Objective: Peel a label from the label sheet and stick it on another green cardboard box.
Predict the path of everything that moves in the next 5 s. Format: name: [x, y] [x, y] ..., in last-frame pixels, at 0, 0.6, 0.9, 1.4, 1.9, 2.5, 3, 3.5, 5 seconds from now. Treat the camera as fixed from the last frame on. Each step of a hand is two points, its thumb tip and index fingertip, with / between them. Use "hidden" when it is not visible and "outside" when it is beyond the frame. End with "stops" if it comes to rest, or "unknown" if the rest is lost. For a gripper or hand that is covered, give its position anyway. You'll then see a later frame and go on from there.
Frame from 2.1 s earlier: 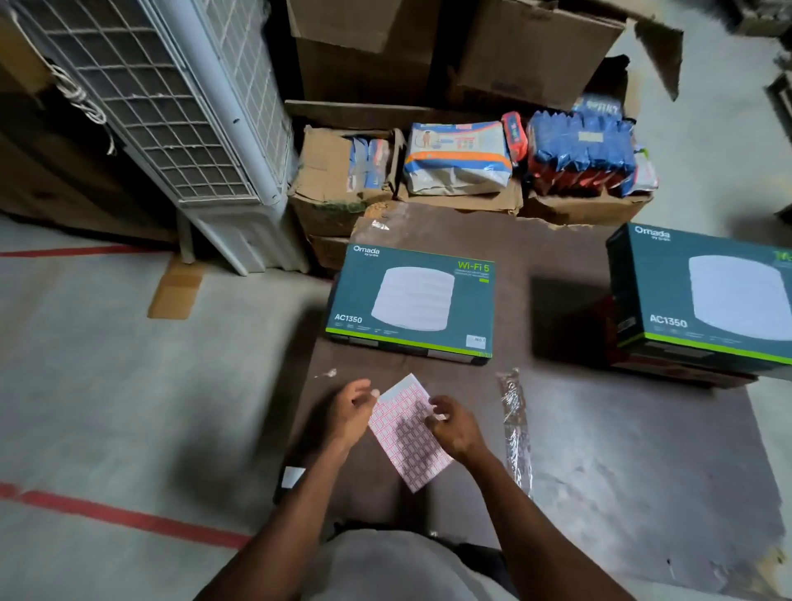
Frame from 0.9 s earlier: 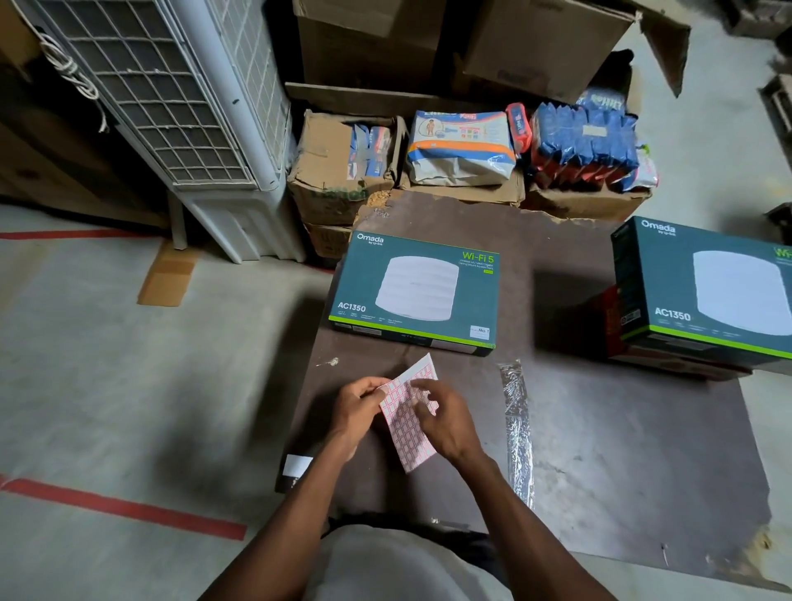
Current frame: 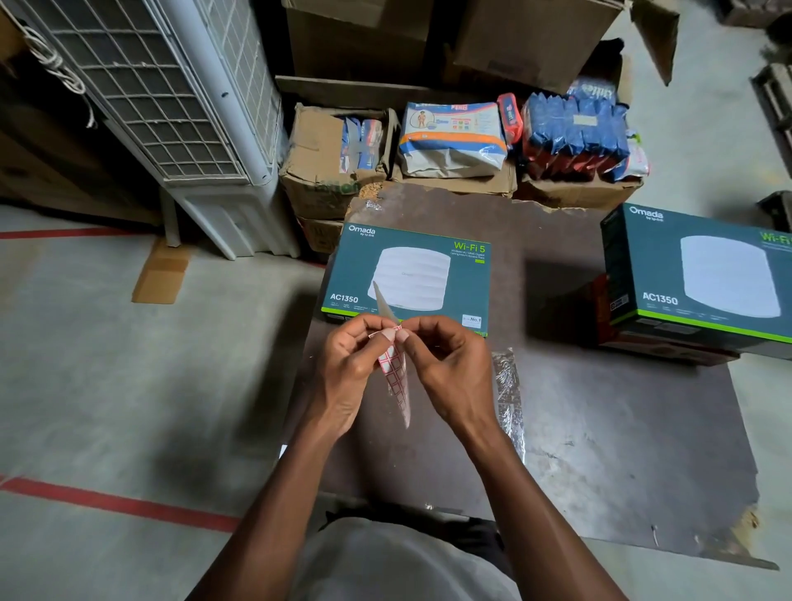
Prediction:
red and white label sheet: [395, 359] [401, 339] [404, 340] [406, 343] [410, 352] [417, 342] [411, 339] stops
left hand: [397, 332]/[399, 330] [400, 321]/[406, 318] [411, 323]/[415, 320] [409, 318]/[415, 314] [411, 320]/[417, 318] [414, 318]/[422, 314] [414, 313]/[421, 310] stops
right hand: [403, 334]/[403, 330] [418, 320]/[413, 322] [427, 320]/[423, 323] [430, 318]/[421, 322] [428, 321]/[427, 328] [433, 314]/[427, 319] [430, 314]/[428, 319] [435, 304]/[426, 310] [425, 307]/[422, 309]

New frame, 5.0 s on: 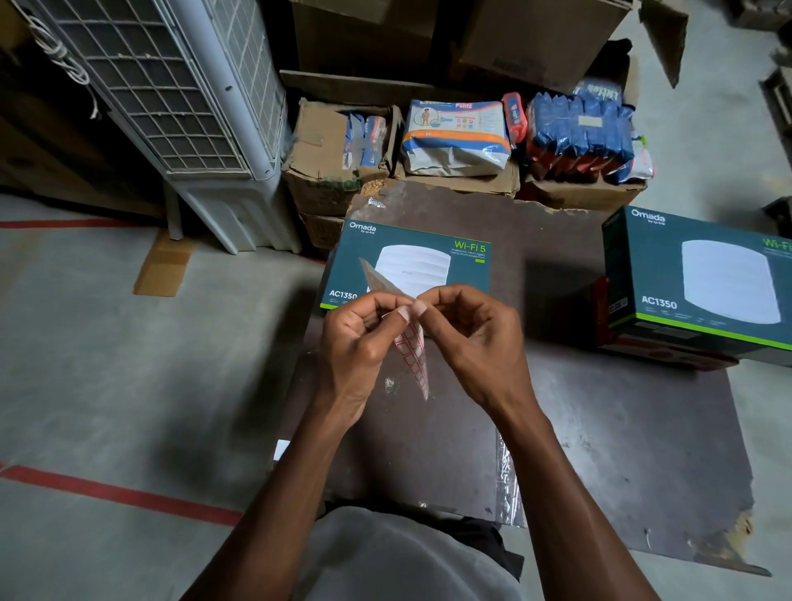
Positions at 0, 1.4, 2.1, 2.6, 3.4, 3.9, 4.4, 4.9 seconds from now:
red and white label sheet: [407, 335] [403, 343] [418, 382] [413, 396] [403, 407] stops
green Omada cardboard box: [407, 276] [407, 276] [407, 276] [407, 276] [408, 268] [410, 261] [420, 244] [445, 242]
small red-bordered label: hidden hidden [427, 327] [428, 342] [441, 311] [450, 304] [461, 307] [485, 293]
left hand: [406, 307]/[416, 304] [421, 329]/[406, 303] [408, 339]/[385, 297] [393, 373]/[389, 360] [361, 303]/[333, 286] [359, 281]/[338, 295] [360, 235]/[349, 262] [401, 226]/[376, 211]
right hand: [421, 305]/[418, 308] [430, 308]/[422, 311] [434, 319]/[423, 323] [436, 342]/[428, 345] [437, 315]/[438, 319] [445, 305]/[451, 316] [460, 311]/[460, 310] [486, 297]/[484, 296]

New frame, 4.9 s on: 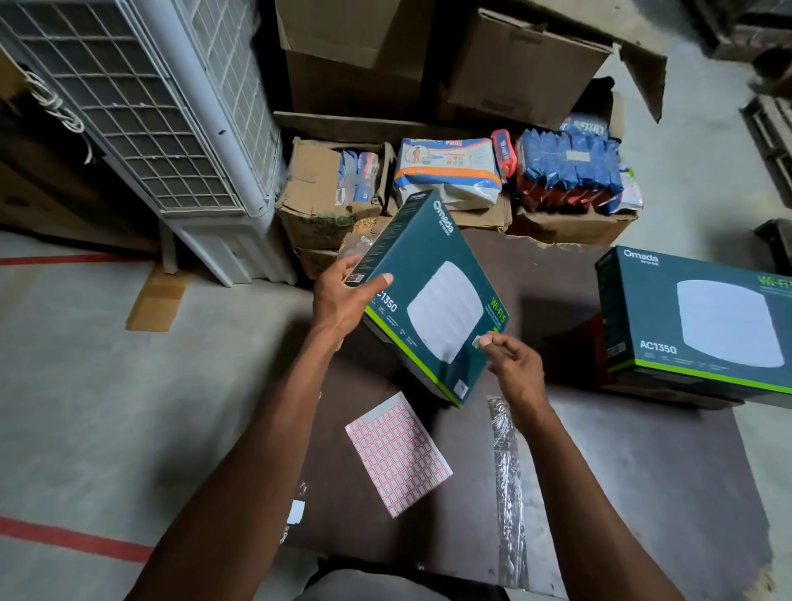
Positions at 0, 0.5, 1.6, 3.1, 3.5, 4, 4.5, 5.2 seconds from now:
green Omada cardboard box: [433, 301] [482, 336] [488, 381] [486, 382] [485, 384] [484, 383] [477, 360] [440, 365]
small red-bordered label: [479, 341] [515, 312] [495, 335] [480, 339] [481, 338] [479, 339] hidden hidden
left hand: [390, 276]/[365, 259] [445, 335]/[448, 276] [482, 400]/[458, 331] [482, 392]/[461, 328] [483, 398]/[459, 331] [480, 391]/[466, 318] [479, 349]/[456, 285] [352, 312]/[360, 318]
right hand: [480, 344]/[478, 343] [524, 314]/[518, 310] [500, 336]/[495, 332] [483, 332]/[485, 335] [487, 326]/[481, 329] [476, 339]/[472, 323] [567, 366]/[580, 339] [512, 377]/[493, 376]

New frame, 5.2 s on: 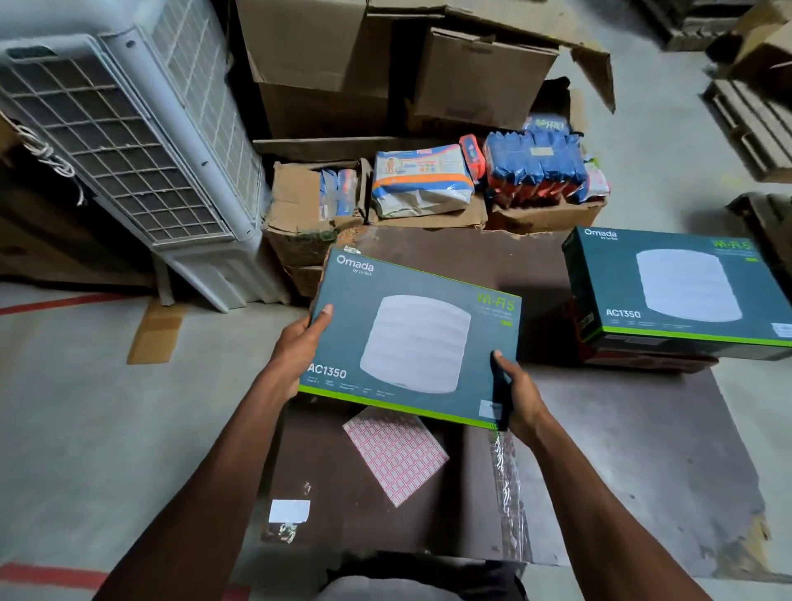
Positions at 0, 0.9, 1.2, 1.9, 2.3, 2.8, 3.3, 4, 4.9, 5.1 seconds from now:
red and white label sheet: [395, 451] [395, 451] [395, 451] [395, 451] [395, 451] [395, 451] [395, 451] [402, 447] [388, 415] [391, 417]
green Omada cardboard box: [413, 342] [414, 343] [412, 348] [411, 345] [403, 330] [400, 321] [398, 317] [395, 324] stops
left hand: [334, 308]/[343, 315] [309, 283]/[347, 325] [287, 274]/[340, 319] [334, 330]/[343, 337] [338, 340]/[335, 310] [348, 334]/[328, 306] [342, 372]/[338, 371] [355, 433]/[350, 420] [379, 398]/[380, 386] [378, 387]/[376, 377]
right hand: [491, 356]/[475, 358] [528, 290]/[490, 333] [507, 290]/[483, 317] [495, 326]/[480, 323] [481, 340]/[469, 305] [465, 330]/[463, 314] [458, 338]/[468, 321] [435, 415]/[438, 391] [390, 397]/[386, 388] [388, 389]/[383, 381]

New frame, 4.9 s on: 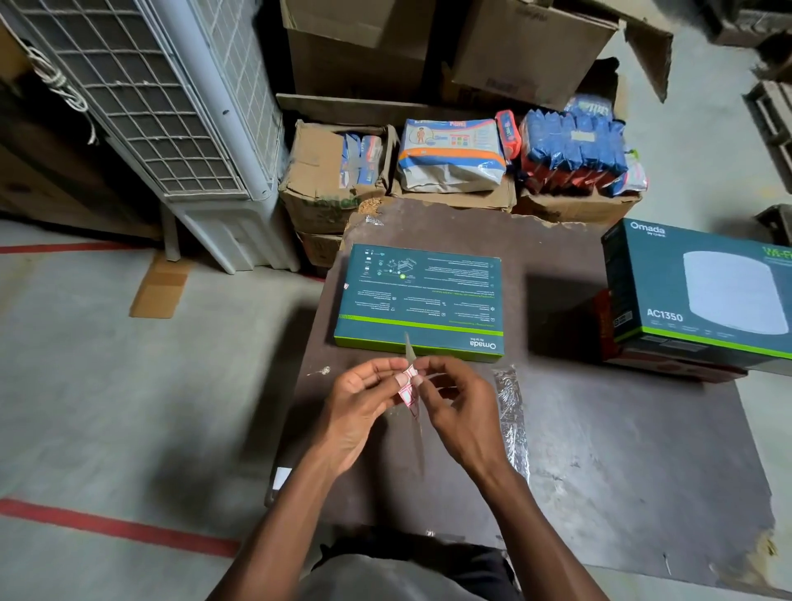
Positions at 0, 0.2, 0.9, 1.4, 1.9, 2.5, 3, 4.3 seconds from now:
red and white label sheet: [412, 397] [419, 399] [412, 402] [412, 391] [409, 374] [407, 373] [404, 375] [415, 440]
small red-bordered label: hidden hidden hidden hidden hidden hidden [418, 353] [429, 375]
left hand: [405, 378]/[407, 366] [410, 367]/[408, 356] [408, 366]/[419, 361] [413, 369]/[423, 368] [411, 360]/[416, 357] [417, 370]/[414, 335] [407, 359]/[412, 333] [375, 406]/[380, 398]
right hand: [417, 378]/[415, 368] [420, 370]/[416, 362] [424, 378]/[420, 362] [430, 369]/[424, 368] [422, 373]/[420, 377] [427, 359]/[417, 367] [430, 352]/[418, 364] [430, 376]/[433, 392]

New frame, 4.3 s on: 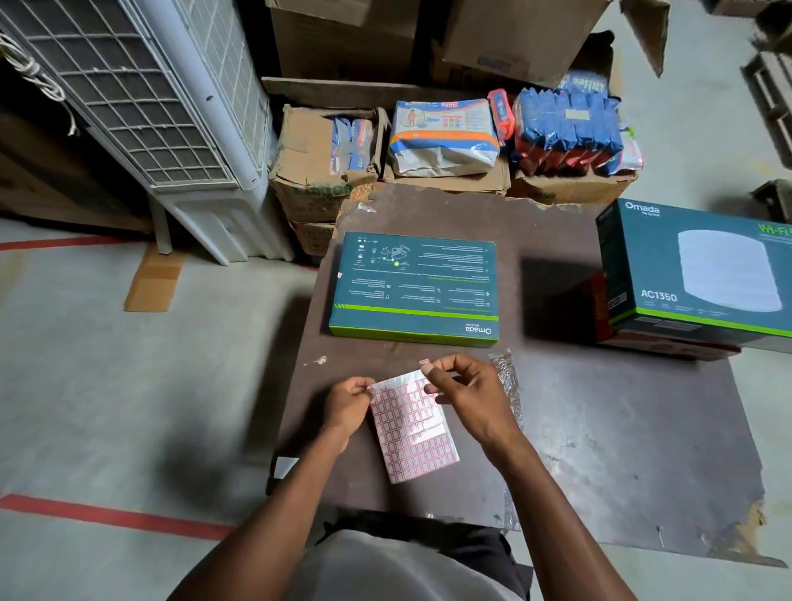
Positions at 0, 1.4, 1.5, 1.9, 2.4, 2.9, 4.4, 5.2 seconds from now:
green Omada cardboard box: [416, 289] [428, 282] [431, 280] [439, 256] [430, 261] [415, 268] [486, 285] [488, 287]
small red-bordered label: [424, 363] [495, 300] [497, 296] [487, 255] [455, 275] [454, 284] [492, 262] [500, 261]
left hand: [373, 394]/[377, 386] [404, 319]/[363, 294] [408, 323]/[365, 298] [425, 326]/[377, 311] [434, 261]/[421, 161] [431, 246]/[464, 185] [472, 273]/[465, 211] [482, 274]/[473, 214]
right hand: [425, 364]/[428, 379] [494, 301]/[492, 309] [497, 299]/[495, 303] [494, 265]/[492, 256] [464, 281]/[464, 275] [466, 287]/[469, 276] [498, 260]/[489, 276] [506, 259]/[506, 280]

